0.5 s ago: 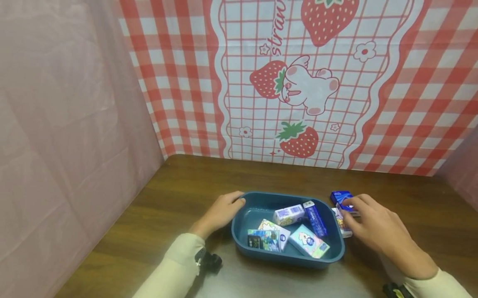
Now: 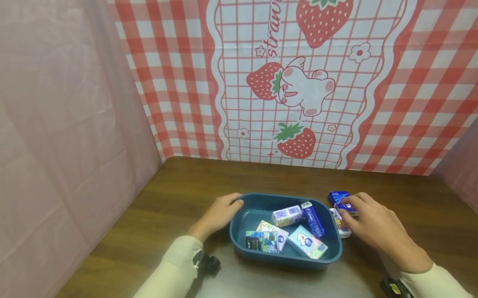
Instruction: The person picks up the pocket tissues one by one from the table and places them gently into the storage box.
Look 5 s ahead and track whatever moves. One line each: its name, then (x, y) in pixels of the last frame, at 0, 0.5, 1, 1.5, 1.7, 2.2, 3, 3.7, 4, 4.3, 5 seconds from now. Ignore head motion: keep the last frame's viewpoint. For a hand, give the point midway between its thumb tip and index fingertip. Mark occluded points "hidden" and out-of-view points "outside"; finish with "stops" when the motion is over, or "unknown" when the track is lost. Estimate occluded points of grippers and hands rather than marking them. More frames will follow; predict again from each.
right hand: (344, 208) (343, 207) (345, 208) (346, 210) (345, 210) (345, 209) (347, 209) (348, 203) stops

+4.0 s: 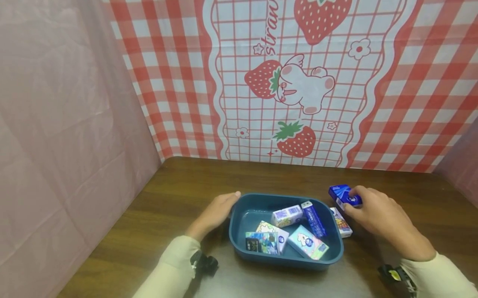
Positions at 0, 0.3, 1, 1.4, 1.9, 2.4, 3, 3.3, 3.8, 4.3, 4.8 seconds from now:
dark blue tissue pack: (345, 195) (344, 195) (343, 195) (341, 195) (340, 195) (338, 195) (336, 195) (335, 195) (332, 194) (329, 194) (326, 193)
right hand: (348, 201) (348, 200) (347, 199) (346, 198) (345, 198) (344, 197) (343, 196) (344, 196) (342, 195) (340, 194) (337, 194)

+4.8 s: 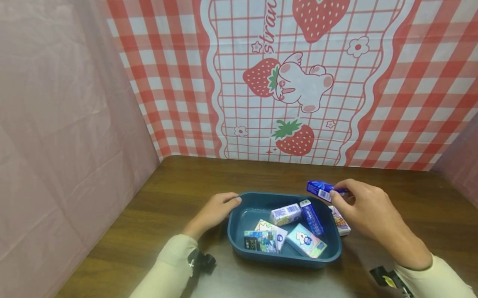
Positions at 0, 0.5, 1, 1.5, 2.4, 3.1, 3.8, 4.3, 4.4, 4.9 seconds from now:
dark blue tissue pack: (324, 191) (320, 192) (314, 194) (309, 197) (295, 206) (285, 211) (276, 218) (272, 218) stops
right hand: (335, 192) (331, 192) (328, 194) (322, 196) (306, 209) (297, 215) (289, 227) (286, 232) (286, 231) (293, 224)

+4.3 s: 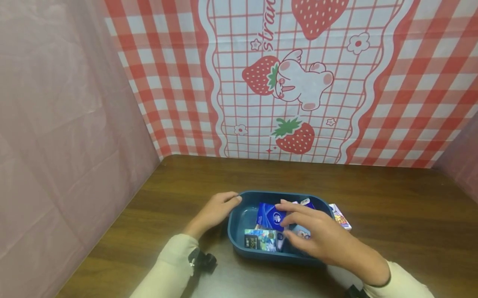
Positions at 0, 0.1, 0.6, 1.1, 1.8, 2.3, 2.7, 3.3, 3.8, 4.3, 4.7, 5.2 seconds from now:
right hand: (286, 231) (286, 230) (294, 223) (299, 216) (307, 209) (310, 208) (312, 208) (318, 203) (324, 198) (328, 195) (331, 195) (332, 197)

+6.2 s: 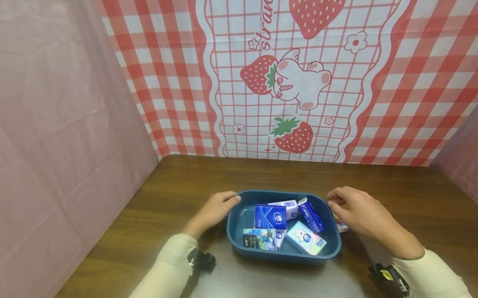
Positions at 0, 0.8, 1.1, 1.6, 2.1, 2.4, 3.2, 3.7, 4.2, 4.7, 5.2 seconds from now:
white and lavender patterned tissue pack: (339, 222) (339, 222) (339, 222) (339, 222) (338, 219) (337, 217) (338, 215) (335, 213) stops
right hand: (329, 202) (329, 205) (329, 204) (330, 208) stops

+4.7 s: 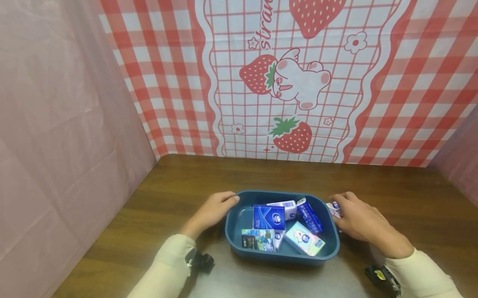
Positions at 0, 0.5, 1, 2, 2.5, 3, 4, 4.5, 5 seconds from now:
right hand: (330, 210) (331, 210) (332, 208) (333, 206) (333, 204) (333, 201) (334, 200) stops

